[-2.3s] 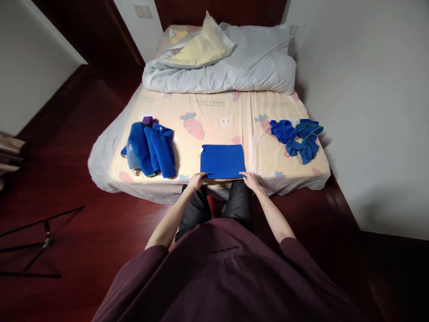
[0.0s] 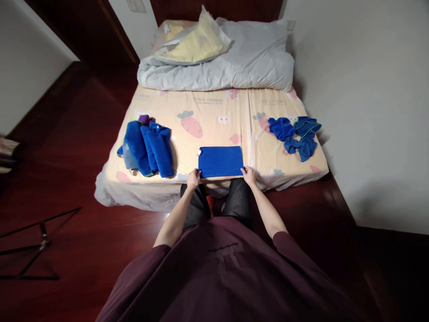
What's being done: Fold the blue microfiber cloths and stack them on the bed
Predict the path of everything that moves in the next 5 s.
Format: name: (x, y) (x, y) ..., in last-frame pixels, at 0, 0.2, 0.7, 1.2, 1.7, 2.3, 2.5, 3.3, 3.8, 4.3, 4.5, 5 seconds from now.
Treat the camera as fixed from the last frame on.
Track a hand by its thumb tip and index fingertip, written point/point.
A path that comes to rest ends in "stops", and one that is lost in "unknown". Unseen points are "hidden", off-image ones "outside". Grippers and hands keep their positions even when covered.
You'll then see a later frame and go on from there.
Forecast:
left hand: (200, 171)/(201, 173) (200, 171)/(201, 173) (200, 172)/(199, 171) (201, 171)/(201, 165) (210, 179)/(212, 167) (206, 174)/(212, 167) (205, 177)/(212, 169) (200, 175)/(202, 171) (199, 171)/(200, 170) stops
right hand: (242, 169)/(242, 170) (242, 169)/(242, 170) (242, 169)/(242, 170) (242, 168)/(242, 163) (230, 178)/(228, 169) (239, 173)/(232, 167) (240, 175)/(232, 170) (241, 171)/(240, 168) stops

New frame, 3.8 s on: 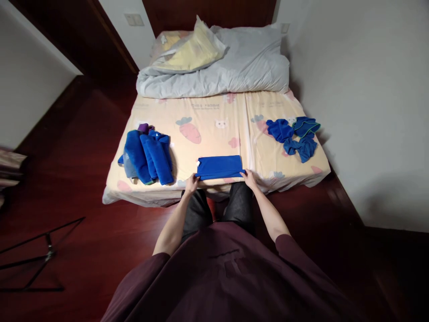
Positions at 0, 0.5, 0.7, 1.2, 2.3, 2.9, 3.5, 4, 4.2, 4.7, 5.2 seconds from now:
left hand: (199, 177)/(199, 176) (199, 174)/(198, 174) (199, 174)/(198, 174) (198, 175)/(198, 175) (198, 176)/(198, 178) (212, 181)/(215, 173) (210, 179)/(216, 169) (200, 182)/(208, 174) (199, 184)/(205, 176) (199, 177)/(197, 174) (196, 174)/(197, 173)
right hand: (241, 173)/(241, 173) (241, 173)/(241, 172) (241, 172)/(241, 172) (240, 173)/(241, 174) (238, 171)/(241, 174) (232, 177)/(228, 172) (234, 176)/(227, 168) (240, 178)/(234, 172) (240, 178)/(235, 173) (237, 173)/(239, 172) (238, 171)/(239, 172)

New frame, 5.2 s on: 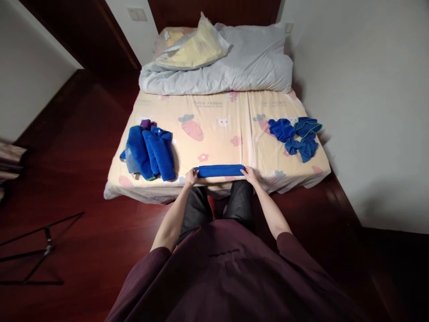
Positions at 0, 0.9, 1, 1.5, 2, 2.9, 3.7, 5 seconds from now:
royal blue microfiber cloth: (221, 171) (219, 171) (220, 170) (218, 170) (220, 168) (202, 152) (179, 154) (180, 153)
left hand: (198, 171)/(198, 171) (198, 169)/(197, 169) (198, 169)/(197, 168) (213, 184)/(212, 182) (209, 164)/(209, 168) (190, 144)/(189, 140) (170, 150)/(167, 142) (166, 148)/(164, 138)
right hand: (239, 170)/(241, 170) (240, 169)/(241, 169) (240, 168)/(241, 169) (237, 168)/(233, 163) (230, 169)/(226, 165) (203, 163)/(203, 156) (175, 160)/(174, 150) (176, 160)/(176, 154)

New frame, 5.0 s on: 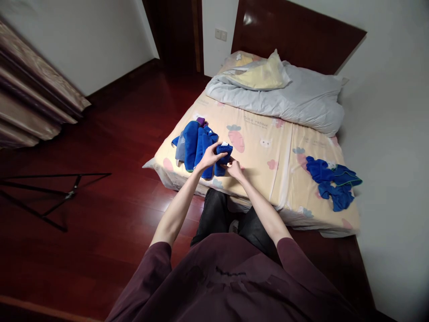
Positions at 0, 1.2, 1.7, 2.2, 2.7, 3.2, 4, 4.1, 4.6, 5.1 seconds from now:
long lighter blue microfiber cloth: (337, 195) (337, 195) (337, 195) (337, 195) (337, 195) (336, 196) (310, 196) (297, 197) (283, 200) (271, 198)
left hand: (227, 153)/(226, 144) (227, 156)/(224, 141) (223, 161)/(211, 139) (229, 176)/(234, 168) (219, 177)/(221, 168) (224, 217)/(225, 216) (230, 220)/(230, 218) (234, 219)/(233, 215) (253, 203)/(251, 201) (245, 196)/(243, 194)
right hand: (222, 165)/(223, 158) (222, 164)/(224, 156) (223, 170)/(233, 158) (243, 209)/(243, 202) (312, 211)/(313, 208) (313, 200)/(315, 195) (272, 203)/(270, 193) (261, 204)/(257, 195) (260, 210)/(258, 200) (304, 205)/(302, 202)

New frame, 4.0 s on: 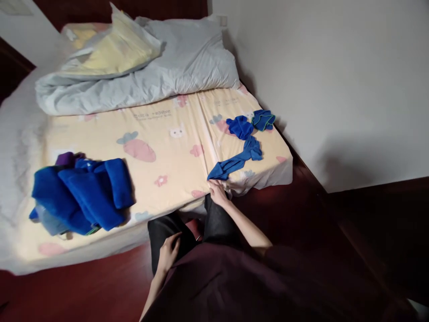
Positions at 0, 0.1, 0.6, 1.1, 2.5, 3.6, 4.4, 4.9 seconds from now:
long lighter blue microfiber cloth: (238, 160) (225, 170) (213, 184) (205, 187) (186, 210) (190, 211) (198, 203) (204, 207)
left hand: (179, 240)/(182, 235) (180, 237)/(181, 231) (186, 209)/(188, 205) (169, 212)/(170, 209) (85, 239)/(89, 235) (81, 250)/(89, 246) (83, 238)/(79, 237) (91, 235)/(89, 231)
right hand: (211, 189)/(204, 182) (199, 201)/(190, 195) (197, 210)/(188, 203) (238, 170)/(237, 168) (260, 182)/(262, 177) (264, 179)/(271, 178) (278, 175)/(281, 173) (285, 176)/(286, 173)

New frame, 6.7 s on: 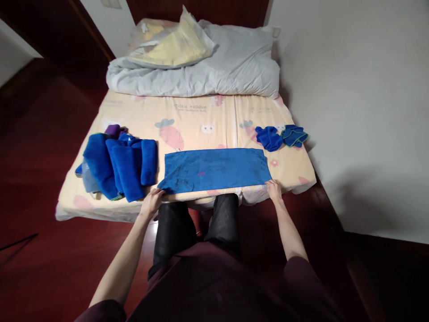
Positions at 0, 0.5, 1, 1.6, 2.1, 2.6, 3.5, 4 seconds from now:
left hand: (162, 197)/(168, 196) (189, 178)/(193, 173) (206, 180)/(210, 173) (206, 180)/(209, 172) (206, 180)/(210, 172) (203, 176)/(207, 175) (169, 150)/(169, 149) (184, 166)/(182, 157)
right hand: (269, 186)/(263, 184) (245, 175)/(240, 171) (208, 181)/(208, 172) (249, 170)/(252, 165) (224, 171)/(227, 162) (215, 174)/(217, 165) stops

